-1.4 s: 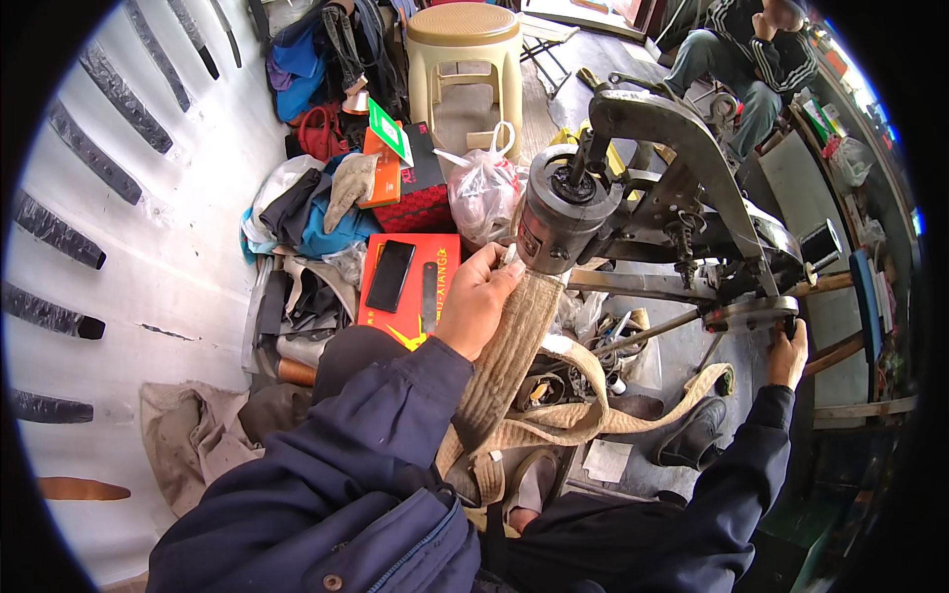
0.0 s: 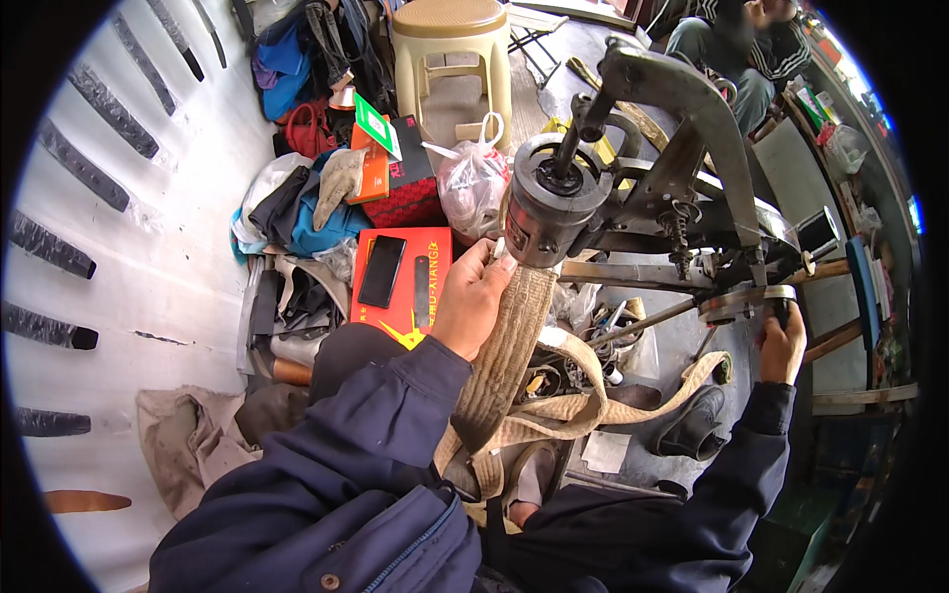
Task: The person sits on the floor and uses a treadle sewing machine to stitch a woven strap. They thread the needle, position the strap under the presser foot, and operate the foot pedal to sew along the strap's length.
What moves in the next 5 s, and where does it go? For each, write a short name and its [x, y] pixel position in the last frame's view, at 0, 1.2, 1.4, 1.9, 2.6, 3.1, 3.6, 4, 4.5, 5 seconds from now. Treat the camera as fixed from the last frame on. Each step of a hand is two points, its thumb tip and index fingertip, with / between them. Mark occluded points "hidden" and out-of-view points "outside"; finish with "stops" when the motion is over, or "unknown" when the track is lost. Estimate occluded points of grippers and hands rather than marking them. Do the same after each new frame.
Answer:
beige woven strap: [506, 348] [505, 344] [506, 346] [520, 307] [507, 372] [523, 344] [515, 345] [506, 345] stops
left hand: [512, 254]/[523, 254] [509, 258]/[520, 248] [510, 267]/[519, 245] [555, 323]/[493, 220] [559, 283]/[554, 217] [521, 238]/[532, 255] [520, 240]/[536, 247] [518, 237]/[540, 247] [512, 238]/[533, 237] [512, 235]/[532, 237]
right hand: [767, 309]/[766, 309] [778, 309]/[782, 315] [766, 314]/[772, 317] [697, 329]/[702, 326] [706, 326]/[710, 330] [705, 324]/[706, 330] [785, 306]/[786, 306] [785, 305]/[784, 311] [781, 308]/[779, 314] [778, 308]/[778, 310]

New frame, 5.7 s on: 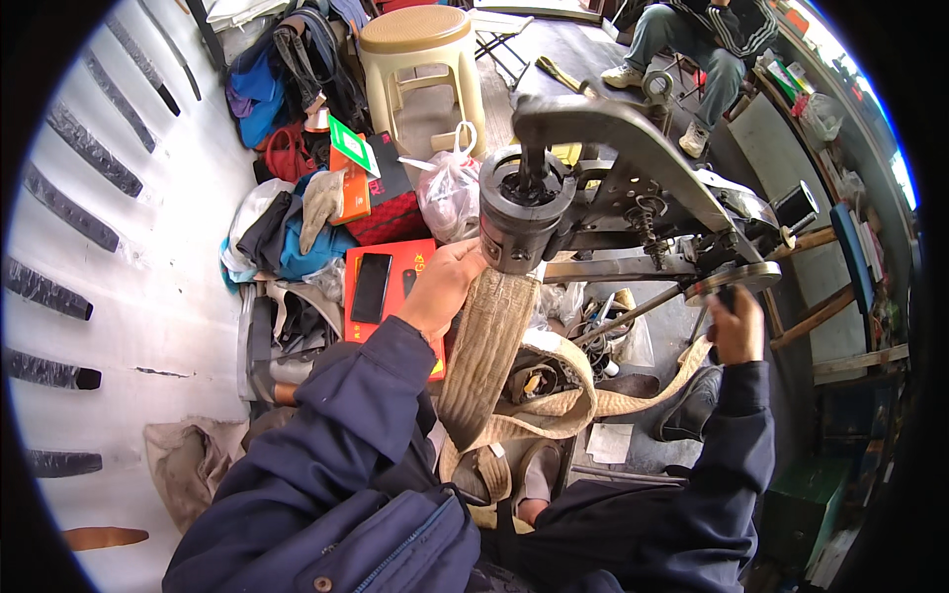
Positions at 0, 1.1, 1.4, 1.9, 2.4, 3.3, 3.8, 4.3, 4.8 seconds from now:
left hand: [492, 248]/[515, 250] [481, 253]/[499, 248] [473, 259]/[489, 245] [484, 254]/[501, 244] [486, 256]/[506, 249] [489, 256]/[509, 247] [493, 251]/[511, 246] [489, 263]/[512, 250] [511, 291]/[511, 269]
right hand: [714, 298]/[718, 297] [759, 283]/[764, 288] [759, 283]/[764, 287] [758, 283]/[764, 288] [679, 316]/[679, 314] [764, 287]/[768, 285] [759, 290]/[761, 291] [685, 318]/[689, 307] [691, 313]/[693, 314]

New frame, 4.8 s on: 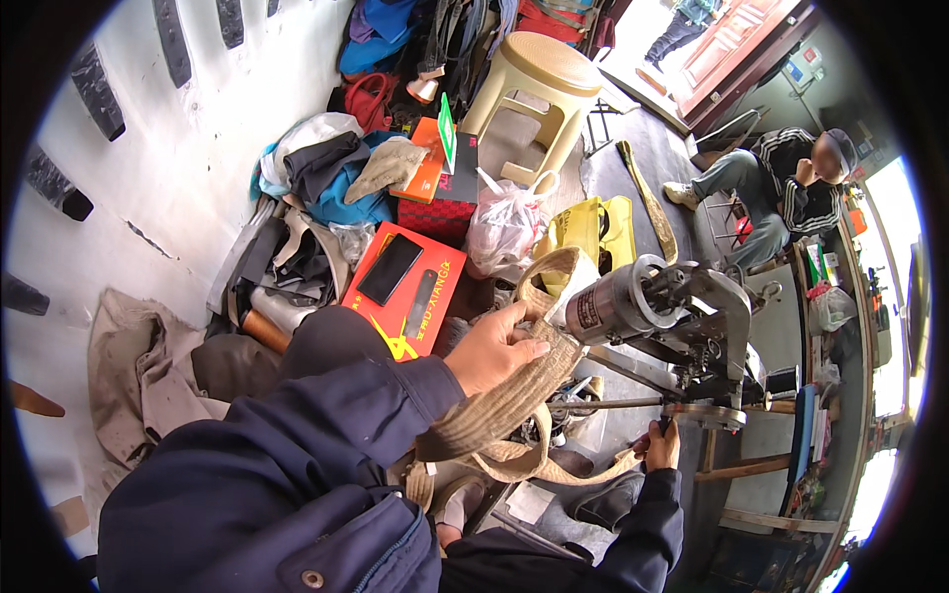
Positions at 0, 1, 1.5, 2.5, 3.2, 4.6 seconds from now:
beige woven strap: [513, 394] [536, 406] stops
right hand: [653, 422]/[654, 424] [735, 429]/[734, 430] stops

